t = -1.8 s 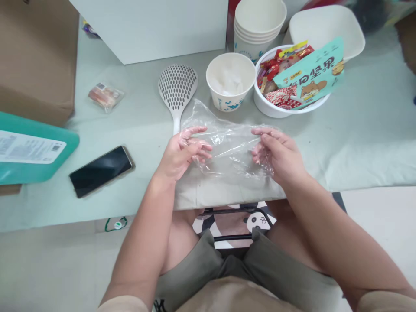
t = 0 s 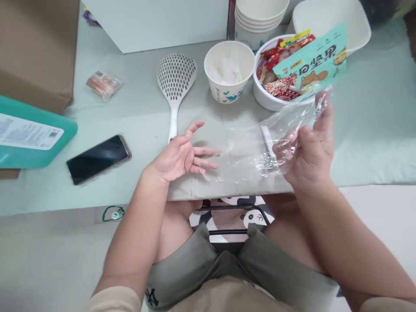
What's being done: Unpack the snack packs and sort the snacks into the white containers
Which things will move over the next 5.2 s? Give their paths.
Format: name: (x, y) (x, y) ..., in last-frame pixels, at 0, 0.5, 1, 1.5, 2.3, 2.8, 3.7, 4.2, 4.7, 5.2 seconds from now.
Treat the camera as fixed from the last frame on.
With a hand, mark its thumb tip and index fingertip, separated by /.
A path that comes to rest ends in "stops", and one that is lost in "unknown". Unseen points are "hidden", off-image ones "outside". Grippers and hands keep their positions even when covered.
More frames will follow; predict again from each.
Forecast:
clear plastic bag: (270, 146) (269, 151) (246, 134) (230, 131) (223, 151) (223, 143) (218, 138) (232, 138) (227, 137) (230, 140)
left hand: (194, 134)/(207, 127) (211, 133)/(221, 132) (209, 152)/(205, 135) (195, 144)/(199, 136) (190, 121)/(186, 125) (203, 141)/(191, 119) (195, 133)/(183, 114) (202, 139)/(195, 133) (196, 135)/(192, 130) (200, 137)/(195, 135)
right hand: (292, 125)/(312, 94) (304, 132)/(318, 95) (275, 137)/(274, 126) (260, 147)/(260, 137) (248, 149)/(257, 144) (257, 139)/(251, 139) (250, 153)/(262, 148) (259, 143)/(265, 139) (260, 136)/(264, 135) (265, 135)/(272, 134)

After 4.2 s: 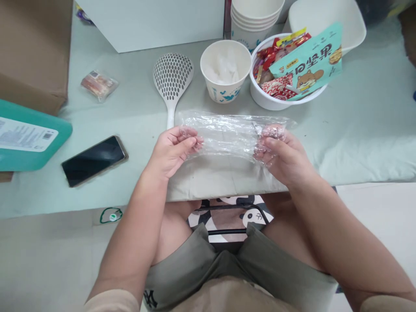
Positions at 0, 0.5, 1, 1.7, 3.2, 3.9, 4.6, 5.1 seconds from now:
clear plastic bag: (229, 138) (224, 137) (227, 139) (227, 144) (229, 141) (227, 142) (243, 150) (246, 139)
left hand: (199, 139)/(192, 133) (193, 135)/(189, 130) (197, 137)/(192, 135) (199, 144)/(190, 136) (199, 135)/(196, 136) (198, 139)/(198, 138) (211, 143)/(213, 143) (213, 137)/(209, 139)
right hand: (256, 142)/(262, 138) (257, 136)/(261, 134) (262, 135)/(269, 133) (266, 136)/(266, 144) (270, 134)/(268, 131) (259, 143)/(261, 131) (279, 142)/(283, 148) (282, 133)/(277, 141)

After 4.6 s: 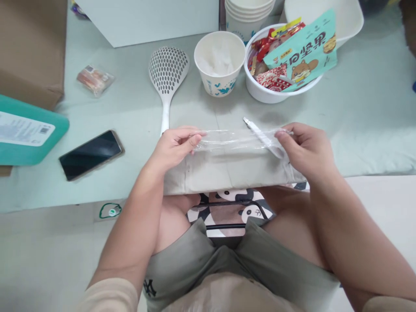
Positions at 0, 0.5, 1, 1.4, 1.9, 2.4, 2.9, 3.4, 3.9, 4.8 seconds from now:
clear plastic bag: (237, 143) (239, 131) (231, 129) (247, 139) (231, 155) (224, 152) (204, 102) (224, 134) (234, 132) (231, 139)
left hand: (205, 135)/(207, 137) (205, 129)/(203, 131) (200, 126)/(193, 119) (208, 142)/(204, 118) (256, 153)/(246, 156) (237, 150)/(236, 140) (180, 99)/(218, 115) (217, 152)/(225, 116) (226, 150)/(228, 129) (221, 148)/(223, 101)
right hand: (274, 134)/(277, 141) (275, 124)/(271, 133) (270, 123)/(277, 134) (280, 115)/(294, 112) (255, 129)/(261, 115) (246, 135)/(234, 132) (219, 153)/(208, 153) (225, 143)/(212, 132) (237, 134)/(227, 116) (232, 159)/(209, 142)

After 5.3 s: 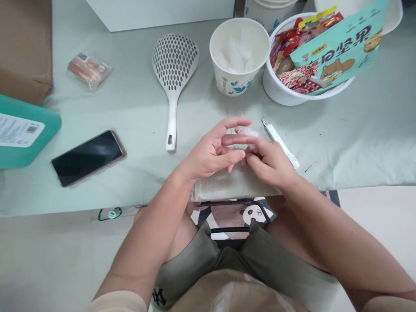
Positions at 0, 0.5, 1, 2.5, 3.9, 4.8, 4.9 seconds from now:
clear plastic bag: (248, 133) (244, 144) (231, 144) hidden hidden hidden hidden
round white bowl of snacks: (311, 58) (311, 58) (311, 58) (311, 58) outside outside outside
left hand: (251, 155)/(254, 126) (255, 152)/(257, 145) (249, 153)/(242, 130) (241, 49)/(238, 39) outside outside outside
right hand: (248, 157)/(238, 157) (246, 151)/(244, 170) (240, 145)/(234, 141) (327, 95)/(329, 91) (410, 89)/outside outside outside

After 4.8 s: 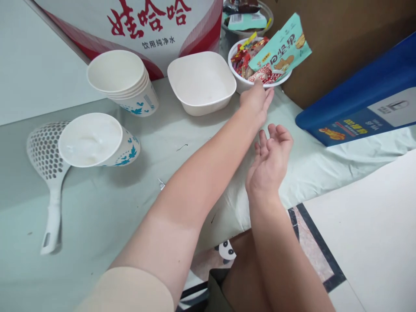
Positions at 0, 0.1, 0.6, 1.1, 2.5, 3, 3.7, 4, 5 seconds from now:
round white bowl of snacks: (259, 64) (257, 60) (234, 46) stops
paper cup holding plastic wrappers: (99, 141) (99, 141) (99, 141) (102, 151) (267, 79) (253, 63) (251, 74) stops
left hand: (258, 80)/(259, 79) (255, 78)/(263, 74) (219, 118)/(225, 129) (47, 155)/(83, 155) unknown
right hand: (268, 143)/(273, 128) (267, 144)/(272, 128) (225, 150)/(228, 138) (123, 175)/(133, 151) (251, 98)/(284, 69) (243, 71)/(274, 50) (215, 148)/(244, 120) outside/(12, 245) outside

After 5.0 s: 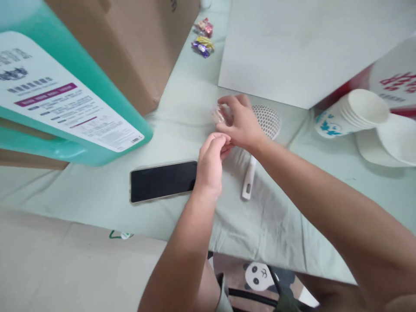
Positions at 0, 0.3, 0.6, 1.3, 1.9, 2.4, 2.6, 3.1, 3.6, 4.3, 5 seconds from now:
small clear snack packet: (222, 115) (323, 174) (359, 207) (332, 195) (334, 187) (336, 190) (335, 190) (332, 188) (317, 178) (301, 164) (343, 203)
white utility knife: hidden hidden hidden (354, 215) (340, 202) (338, 206) (341, 205) (336, 204) (329, 208) (310, 209) (346, 229)
left hand: (224, 136)/(227, 143) (324, 175)/(312, 174) (372, 204)/(350, 195) (359, 182)/(335, 180) (353, 196)/(327, 176) (360, 196)/(334, 178) (353, 194)/(334, 178) (347, 185)/(335, 177) (330, 170)/(321, 164) (317, 174)/(306, 149) (364, 212)/(348, 191)
right hand: (219, 125)/(216, 104) (311, 181)/(331, 163) (352, 217)/(370, 198) (370, 216)/(369, 210) (363, 211)/(348, 203) (364, 214)/(330, 213) (367, 213)/(332, 214) (348, 212)/(328, 216) (337, 217)/(320, 219) (314, 215)/(305, 200) (357, 212)/(355, 208)

